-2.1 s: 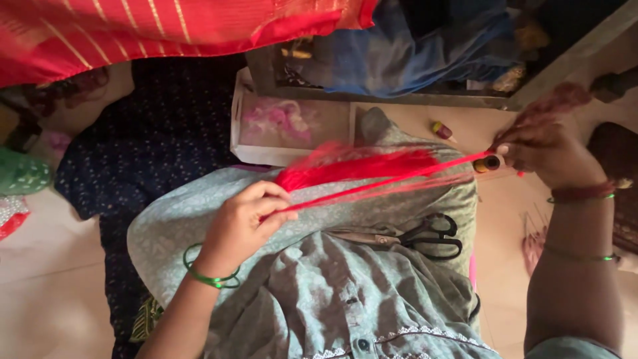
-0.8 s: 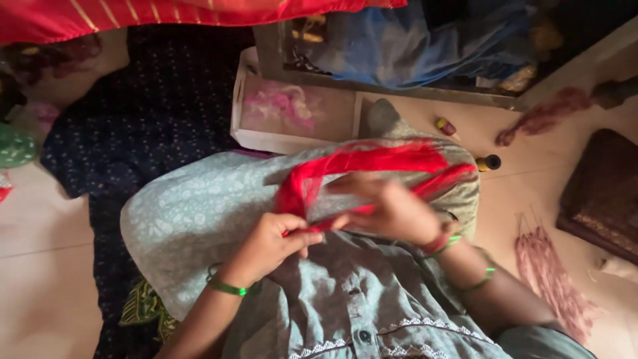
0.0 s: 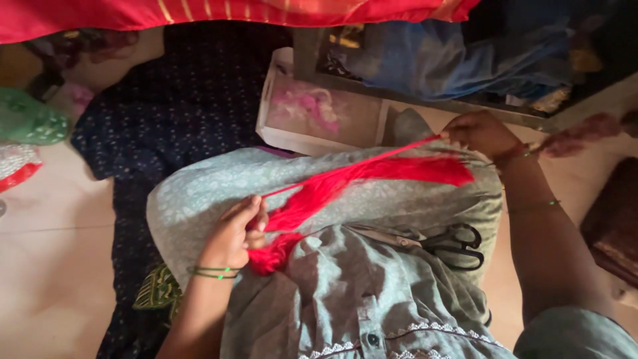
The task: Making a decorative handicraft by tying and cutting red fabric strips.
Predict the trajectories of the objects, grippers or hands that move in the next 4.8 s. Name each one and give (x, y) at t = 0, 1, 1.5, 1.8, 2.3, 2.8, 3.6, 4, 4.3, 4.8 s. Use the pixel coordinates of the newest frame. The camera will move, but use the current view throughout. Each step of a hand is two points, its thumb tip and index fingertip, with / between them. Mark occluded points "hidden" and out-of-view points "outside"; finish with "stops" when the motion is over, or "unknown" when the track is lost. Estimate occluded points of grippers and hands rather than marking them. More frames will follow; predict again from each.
thick red thread bundle: (324, 186) (273, 208) (212, 221) (225, 223) (240, 224) (248, 216) stops
thin red thread strand: (349, 166) (271, 160) (159, 169) (134, 208) (203, 165) (314, 94) (341, 166) (295, 149) (302, 152) (295, 149)
left hand: (255, 200)/(263, 210) (231, 181)/(241, 190) (58, 218)/(73, 224) (76, 259)/(90, 263) outside/(6, 264) (305, 169)/(306, 165) (237, 154)/(236, 155) (361, 185)/(369, 154) (385, 180)/(390, 172) (380, 195)/(381, 189)
right hand: (447, 133)/(443, 135) (263, 231)/(253, 196) (306, 213)/(310, 213) (318, 203)/(320, 201) (335, 201)/(343, 200) (338, 206)/(331, 152) (449, 179)/(447, 183) (387, 188)/(387, 184) (391, 189)/(393, 184) (392, 193)/(391, 190)

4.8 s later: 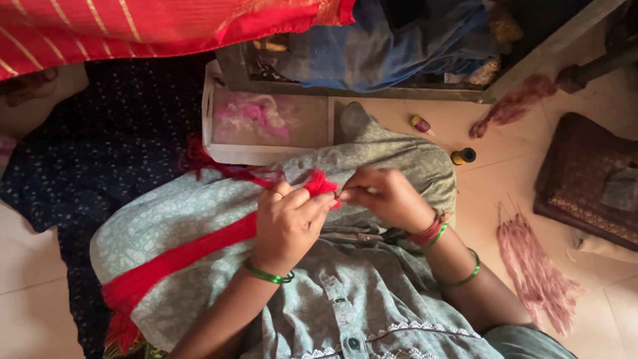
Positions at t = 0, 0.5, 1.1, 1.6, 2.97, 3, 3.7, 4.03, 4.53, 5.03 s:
thin red thread strand: (237, 173) (245, 176) (239, 174) (229, 170) (217, 172) (217, 172) (200, 170) (203, 165) (94, 189) hidden
black-handled scissors: (369, 237) (369, 237) (369, 237) (392, 241) (426, 210) (419, 213) (322, 219) (354, 212) (403, 195) (331, 182)
left hand: (331, 203)/(331, 198) (349, 199)/(346, 177) (317, 182)/(314, 180) (297, 167)/(294, 170) (279, 159)/(289, 161) (279, 158)/(288, 161) (265, 163)/(272, 166) (264, 160)/(271, 163) outside outside
right hand: (345, 198)/(345, 195) (353, 193)/(350, 187) (397, 224)/(397, 218) (441, 265)/(423, 241) (425, 255)/(431, 246) (416, 252)/(421, 243) (337, 253)/(346, 239) (365, 238)/(362, 224) (425, 227)/(418, 199) (473, 167)/(483, 156)

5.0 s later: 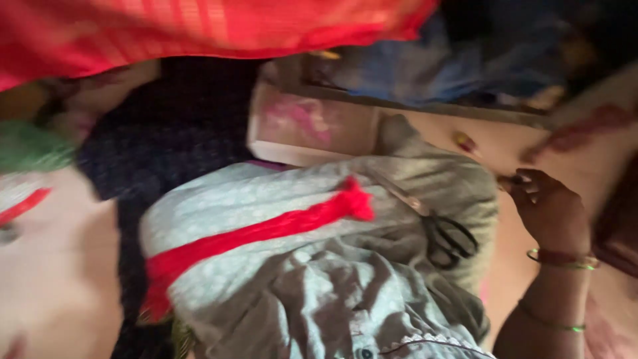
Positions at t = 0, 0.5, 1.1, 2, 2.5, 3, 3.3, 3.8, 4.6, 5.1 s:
thin red thread strand: hidden hidden hidden (344, 199) (349, 210) (349, 210) (348, 210) (342, 212) (338, 217) (345, 213)
sewing needle: hidden hidden hidden hidden (354, 215) (350, 217) (348, 218) (347, 239) hidden hidden
left hand: (14, 243)/(25, 242) (361, 211)/(358, 209) (342, 214)/(338, 212) (342, 207)/(344, 204) (340, 212)/(341, 206) (341, 212)/(341, 210) (342, 214)/(342, 212) (342, 228)/(343, 223) (351, 234)/(349, 217) (348, 225)/(349, 215)
right hand: (509, 183)/(521, 172) (522, 218)/(529, 222) (499, 203)/(502, 203) (396, 204)/(393, 189) (357, 224)/(361, 213) (352, 224)/(355, 215) (353, 227)/(354, 218) (363, 228)/(347, 218) (349, 213)/(350, 206) (361, 205)/(352, 203)

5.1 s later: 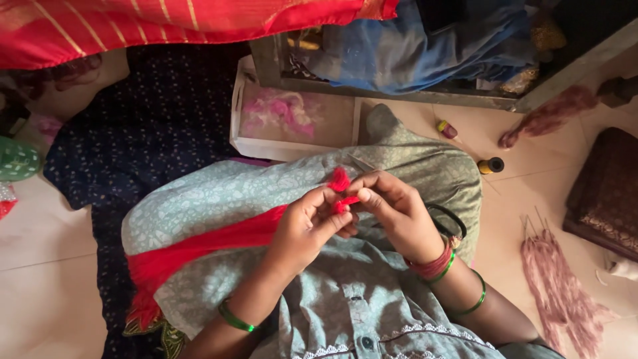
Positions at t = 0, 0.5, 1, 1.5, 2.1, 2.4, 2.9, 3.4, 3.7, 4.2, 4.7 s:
thin red thread strand: (346, 202) (351, 201) (357, 206) (380, 189) (358, 198) (425, 179) (184, 157) (293, 156) (325, 146) (375, 132) (460, 140)
sewing needle: hidden hidden hidden (346, 210) (344, 234) (344, 245) (335, 210) (322, 162) (374, 110) outside outside
left hand: (349, 214)/(350, 205) (351, 213)/(353, 205) (354, 214)/(356, 204) (358, 213)/(364, 208) (341, 217)/(343, 215) (342, 233)/(343, 230) (75, 151)/(111, 170) (294, 111)/(306, 122) (306, 116)/(327, 125) (342, 164)/(337, 181) (297, 177)/(316, 181)
right hand: (363, 194)/(353, 192) (366, 193)/(359, 195) (365, 198)/(365, 199) (404, 172)/(393, 175) (384, 181)/(379, 180) (489, 121)/(492, 113) (361, 183)/(353, 179) (322, 162)/(314, 131) (353, 132)/(330, 124) (468, 41)/outside outside/(619, 0)

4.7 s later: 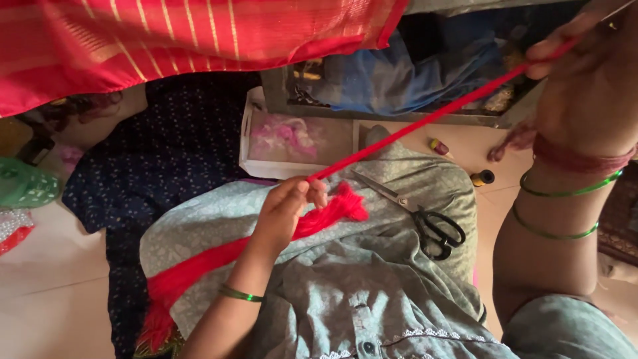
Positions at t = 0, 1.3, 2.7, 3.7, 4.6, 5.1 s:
thick red thread bundle: (234, 251) (234, 251) (234, 251) (240, 244) (248, 231) (320, 221)
thin red thread strand: (429, 120) outside (521, 300) stops
left hand: (301, 185)/(319, 190) (335, 176)/(335, 171) (281, 192)/(281, 187) (205, 205)/(205, 199) (260, 252)/(250, 219) (332, 237)/(326, 236)
right hand: (628, 17)/(568, 26) outside (458, 206)/(474, 186) (352, 211)/(340, 194) (294, 220)/(295, 210) (419, 187)/(414, 173)

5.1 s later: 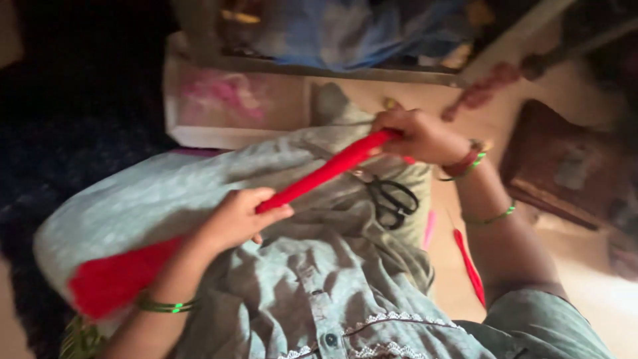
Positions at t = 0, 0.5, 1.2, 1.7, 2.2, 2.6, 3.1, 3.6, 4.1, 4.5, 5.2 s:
thick red thread bundle: (274, 202) (329, 185) (341, 189) (314, 191) (307, 192) (305, 187) (311, 187) (304, 187) (307, 195) (298, 193) (289, 180)
pink comb: (430, 229) (430, 229) (436, 156) (431, 168) (437, 163) (419, 167) (462, 135) (467, 129) (470, 143) (444, 152) hidden
left hand: (289, 212)/(283, 211) (343, 193)/(339, 196) (335, 196)/(330, 207) (303, 193)/(298, 207) (297, 196)/(292, 208) (294, 192)/(290, 204) (303, 198)/(297, 209) (295, 197)/(291, 205) (294, 199)/(289, 209) (289, 200)/(283, 210) (280, 180)/(275, 191)
right hand: (380, 151)/(374, 137) (449, 210)/(450, 210) (435, 159)/(427, 141) (426, 166)/(423, 153) (433, 158)/(426, 140) (420, 167)/(413, 146) (449, 146)/(450, 133) (460, 134)/(463, 127) (460, 137)/(461, 124) (428, 163)/(423, 138) (441, 173)/(438, 170)

